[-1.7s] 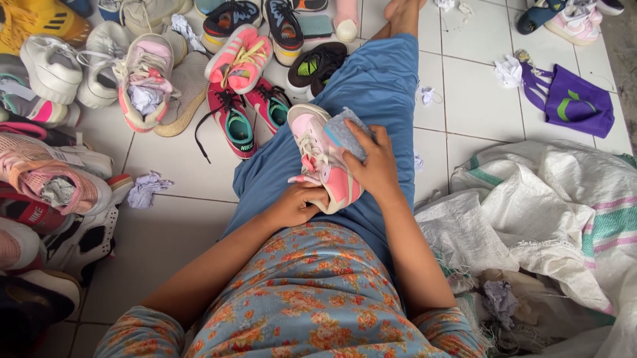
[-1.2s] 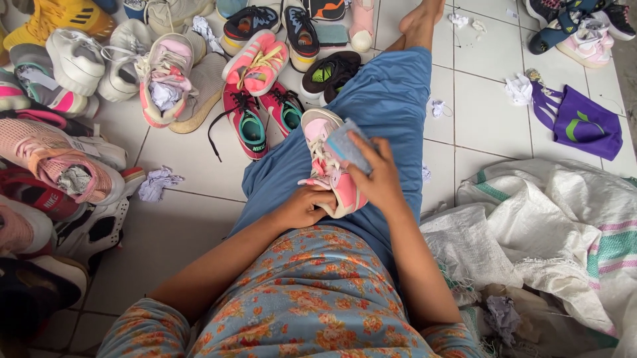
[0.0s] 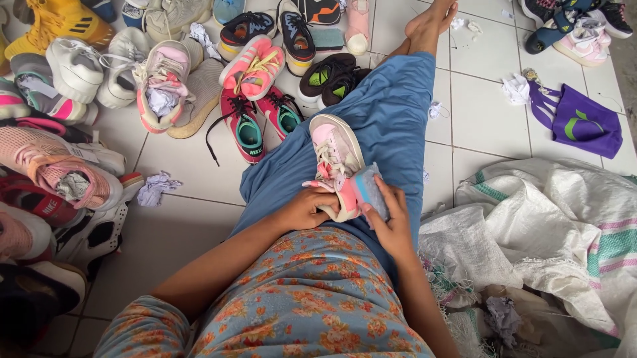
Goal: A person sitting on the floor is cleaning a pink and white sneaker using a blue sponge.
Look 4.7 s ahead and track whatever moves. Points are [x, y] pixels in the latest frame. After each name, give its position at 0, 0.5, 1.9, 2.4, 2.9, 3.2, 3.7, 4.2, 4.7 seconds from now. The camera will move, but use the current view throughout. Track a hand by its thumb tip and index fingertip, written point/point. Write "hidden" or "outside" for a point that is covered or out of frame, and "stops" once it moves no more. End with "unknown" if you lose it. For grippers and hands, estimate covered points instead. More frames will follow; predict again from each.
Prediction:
right hand: [367, 205]/[377, 177] [375, 197]/[390, 175] stops

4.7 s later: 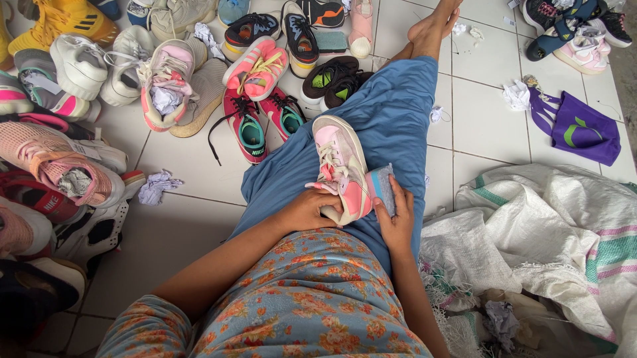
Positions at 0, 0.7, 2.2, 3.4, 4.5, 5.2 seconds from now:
blue sponge: [382, 191] [382, 191] [382, 190] [382, 190] [382, 190] [397, 195]
left hand: [337, 226]/[341, 214] [337, 226]/[341, 214] [336, 225]/[341, 214] [336, 226]/[340, 214] [335, 225]/[341, 213] [352, 207]/[351, 200]
right hand: [377, 199]/[392, 177] [376, 200]/[392, 178] [377, 200]/[392, 178] [376, 199]/[392, 178] [376, 199]/[392, 178] [388, 206]/[413, 180]

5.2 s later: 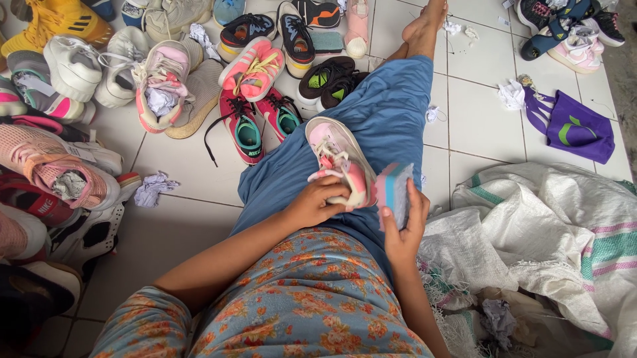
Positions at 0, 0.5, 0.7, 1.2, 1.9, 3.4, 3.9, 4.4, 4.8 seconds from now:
pink and white high-top sneaker: [340, 164] [360, 125] [348, 138] [333, 127] [321, 132] [330, 139] [333, 138] [333, 138] [321, 137]
blue sponge: [394, 195] [382, 166] [387, 149] [351, 160] [357, 163] [335, 164] [335, 165] [334, 164] [328, 163]
left hand: [350, 207]/[348, 201] [348, 121]/[344, 126] [328, 119]/[325, 126] [304, 113]/[303, 123] [289, 121]/[290, 132] [328, 147]/[306, 142] stops
right hand: [386, 207]/[411, 180] [362, 182]/[398, 157] [370, 162]/[401, 141] [338, 177]/[362, 152] [345, 180]/[366, 155] unknown

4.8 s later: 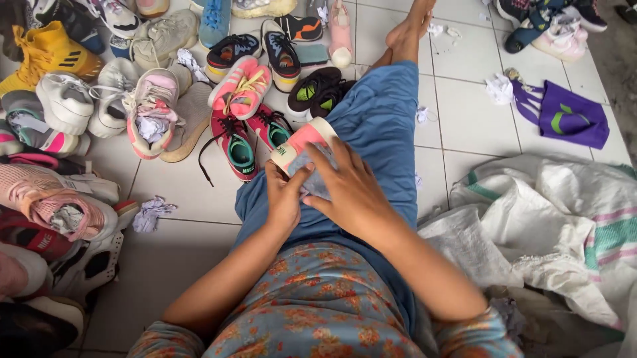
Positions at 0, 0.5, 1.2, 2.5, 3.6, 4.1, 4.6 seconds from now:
pink and white high-top sneaker: [308, 148] [315, 149] [317, 155] [317, 157] [314, 158] stops
blue sponge: [316, 173] [325, 173] [337, 168] [363, 175] [353, 169] [344, 178] [336, 185]
left hand: [314, 161]/[290, 157] [293, 158]/[296, 163] [296, 159]/[300, 164] [304, 158]/[292, 159] [295, 159]/[291, 162] [289, 156]/[287, 161] [284, 159]/[282, 165]
right hand: [310, 205]/[306, 147] [316, 189]/[330, 156] [330, 185]/[340, 156] [353, 186]/[370, 163] [344, 182]/[357, 157] [338, 192]/[352, 167] [330, 199]/[340, 173]

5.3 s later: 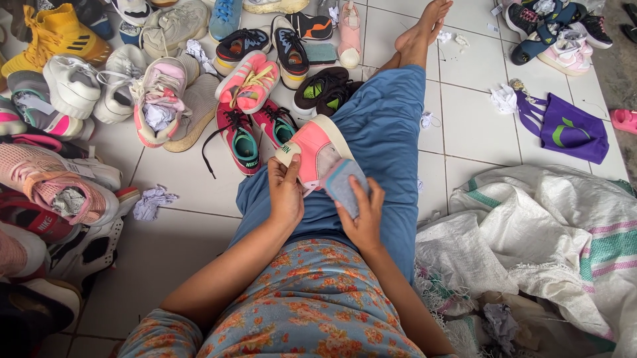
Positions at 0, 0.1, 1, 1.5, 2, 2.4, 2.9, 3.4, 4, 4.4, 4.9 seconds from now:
pink and white high-top sneaker: [316, 153] [315, 153] [328, 158] [327, 156] [325, 155] [321, 154] [328, 156] [350, 160] [349, 185] stops
blue sponge: [346, 187] [346, 184] [369, 167] [354, 173] [349, 182] [351, 187] [369, 178] [388, 182] [387, 191] [379, 186] [362, 172]
left hand: [294, 153]/[291, 159] [296, 155]/[291, 161] [313, 161]/[306, 164] [313, 162]/[308, 166] [307, 156]/[302, 161] [303, 154]/[298, 159] [312, 158]/[307, 160] [346, 183]/[341, 181] [344, 229]/[357, 228] [355, 245]/[351, 230] [355, 240]/[350, 227]
right hand: [337, 201]/[351, 178] [339, 198]/[352, 174] [356, 178]/[373, 155] [343, 188]/[360, 162] [341, 195]/[355, 173] [343, 201]/[357, 178] [356, 189]/[377, 169] [371, 197]/[402, 174] [384, 199]/[395, 178] [377, 194]/[387, 174] [358, 181]/[366, 156]

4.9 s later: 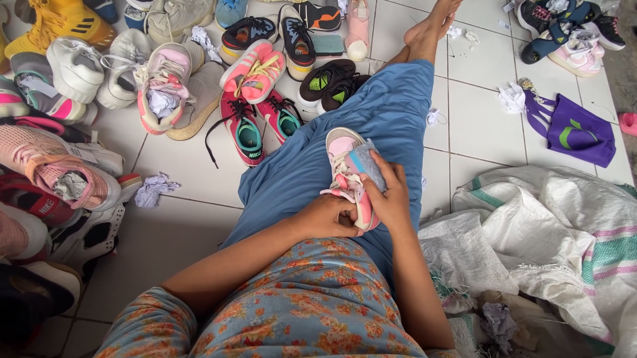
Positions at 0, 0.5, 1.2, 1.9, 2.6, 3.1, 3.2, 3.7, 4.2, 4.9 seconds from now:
blue sponge: [367, 167] [372, 159] [374, 178] [378, 195] [386, 206] [384, 211] [390, 212] [385, 211] [379, 211] [378, 211]
right hand: [363, 176]/[373, 151] [368, 169]/[380, 146] [370, 187]/[380, 164] [375, 201]/[386, 178] [383, 215]/[396, 191] [377, 220]/[393, 198] [385, 220]/[398, 199] [380, 222]/[397, 198] [374, 221]/[392, 198] [374, 221]/[391, 198]

